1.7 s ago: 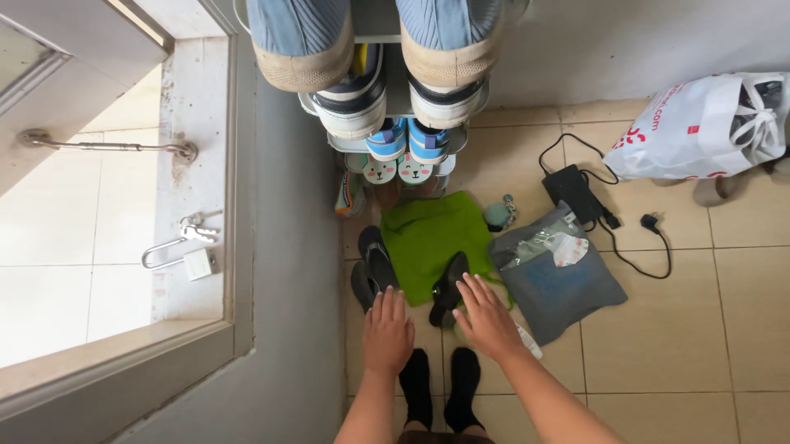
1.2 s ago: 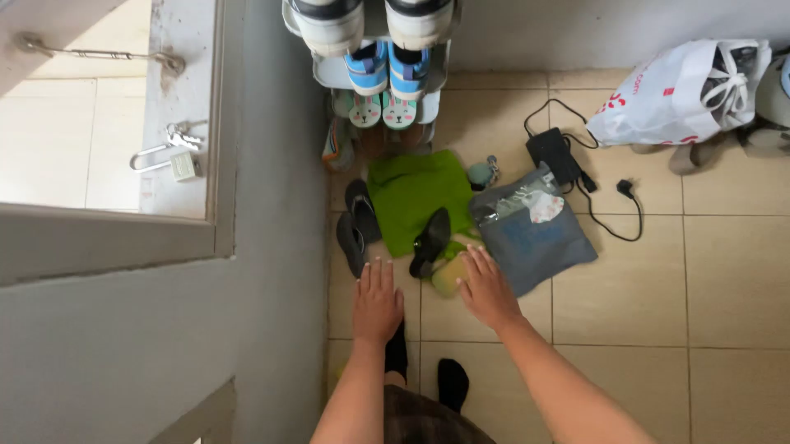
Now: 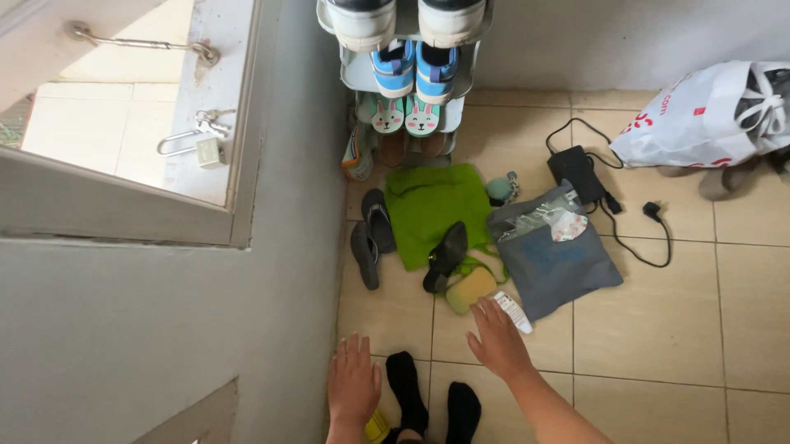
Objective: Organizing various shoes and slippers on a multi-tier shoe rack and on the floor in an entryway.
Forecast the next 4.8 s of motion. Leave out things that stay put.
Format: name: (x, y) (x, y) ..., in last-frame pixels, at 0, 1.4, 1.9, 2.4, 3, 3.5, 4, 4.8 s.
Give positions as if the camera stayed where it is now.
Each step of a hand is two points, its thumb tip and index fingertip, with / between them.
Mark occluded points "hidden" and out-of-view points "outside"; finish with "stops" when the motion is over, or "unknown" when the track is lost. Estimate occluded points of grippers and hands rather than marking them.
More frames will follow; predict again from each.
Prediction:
black heeled mule: (446, 257) (447, 246) (445, 161) outside outside outside outside hidden
left hand: (376, 364)/(364, 337) (394, 282)/(420, 288) (406, 204)/(402, 182) outside outside outside outside outside
right hand: (471, 333)/(474, 304) (435, 317)/(447, 275) (446, 295)/(463, 233) outside outside outside outside outside

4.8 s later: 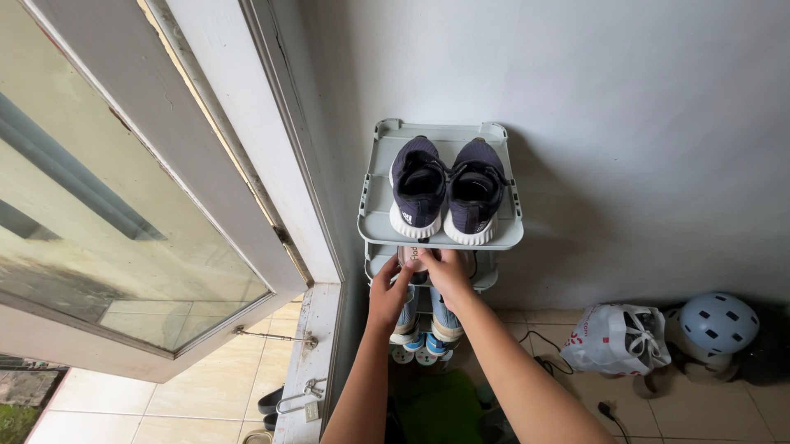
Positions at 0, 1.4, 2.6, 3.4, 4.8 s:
black heeled mule: (413, 259) (419, 274) stops
gray flip-flop: outside outside outside outside (433, 395)
gray flip-flop: (399, 426) (399, 426) (399, 426) (399, 426) (403, 407)
left hand: (410, 263)/(405, 252) (386, 319)/(384, 306) outside outside (408, 420)/(388, 426)
right hand: (420, 248)/(417, 245) (488, 350)/(493, 316) outside outside/(442, 433) (445, 410)/(444, 411)

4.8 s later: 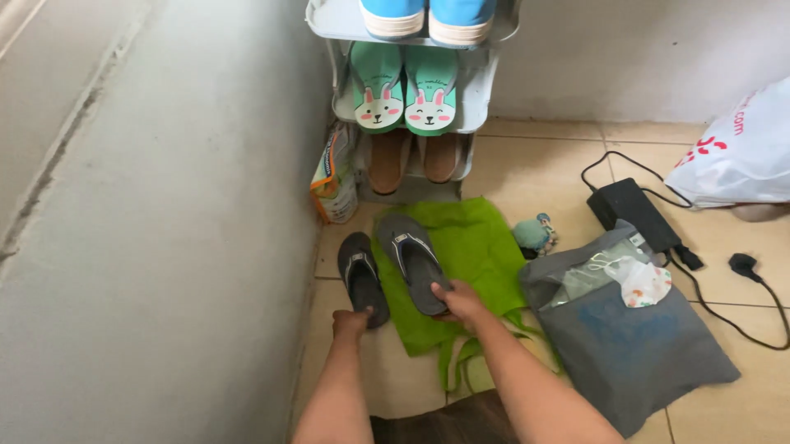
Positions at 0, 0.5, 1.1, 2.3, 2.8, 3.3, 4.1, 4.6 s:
gray flip-flop: (413, 261) (439, 274) (471, 300) hidden hidden hidden hidden hidden
gray flip-flop: (362, 277) (373, 278) (339, 308) hidden hidden hidden hidden hidden
left hand: (372, 303)/(343, 313) (377, 308)/(372, 313) (359, 384)/(369, 380) unknown
right hand: (432, 285)/(432, 289) (455, 299)/(453, 304) (504, 389)/(488, 387) unknown

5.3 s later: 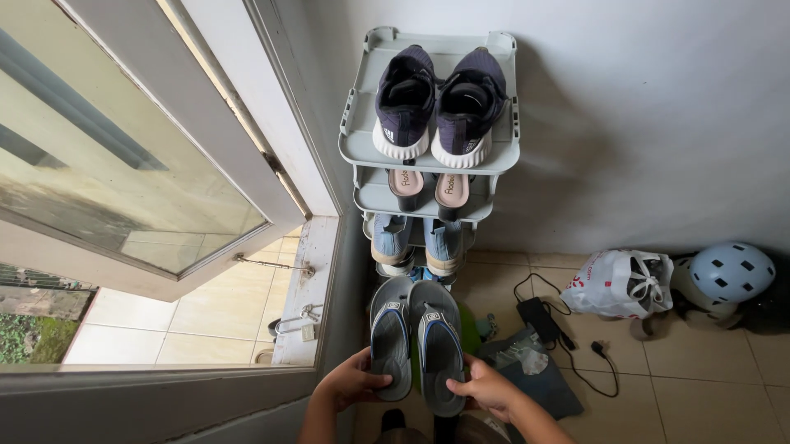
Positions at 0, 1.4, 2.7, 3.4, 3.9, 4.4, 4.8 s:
gray flip-flop: (437, 347) (435, 319) hidden hidden hidden hidden hidden
gray flip-flop: (391, 337) (406, 318) hidden hidden hidden hidden hidden
left hand: (389, 378)/(392, 351) (406, 341)/(399, 327) (403, 296)/(390, 287) (365, 426)/(360, 417) (375, 406)/(370, 396) outside outside/(422, 437)
right hand: (446, 380)/(446, 355) (439, 344)/(442, 338) (443, 303)/(449, 303) (484, 428)/(491, 419) outside outside outside

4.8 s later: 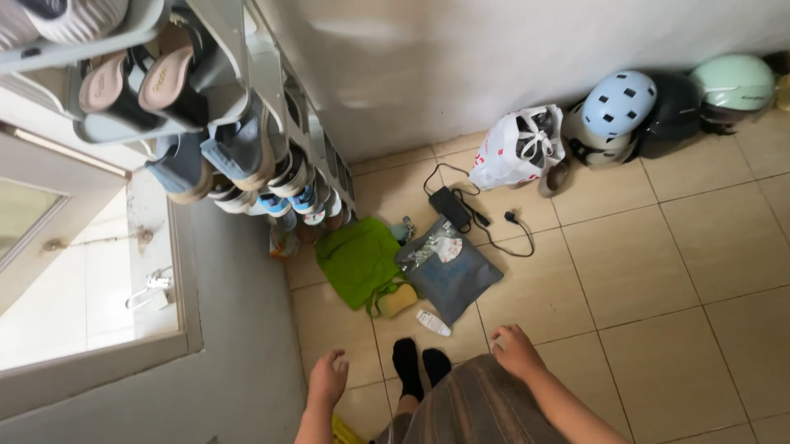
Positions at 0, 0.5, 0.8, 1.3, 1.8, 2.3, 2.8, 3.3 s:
left hand: (345, 362)/(340, 352) (383, 328)/(374, 303) (379, 331)/(370, 305) (376, 377)/(367, 352) (379, 403)/(370, 379) (395, 338)/(389, 321) (399, 314)/(391, 294) (405, 317)/(399, 294)
right hand: (493, 345)/(495, 338) (455, 319)/(451, 285) (451, 322)/(448, 289) (448, 354)/(446, 324) (455, 367)/(453, 340) (449, 320)/(451, 300) (428, 308)/(423, 289) (425, 309)/(418, 284)

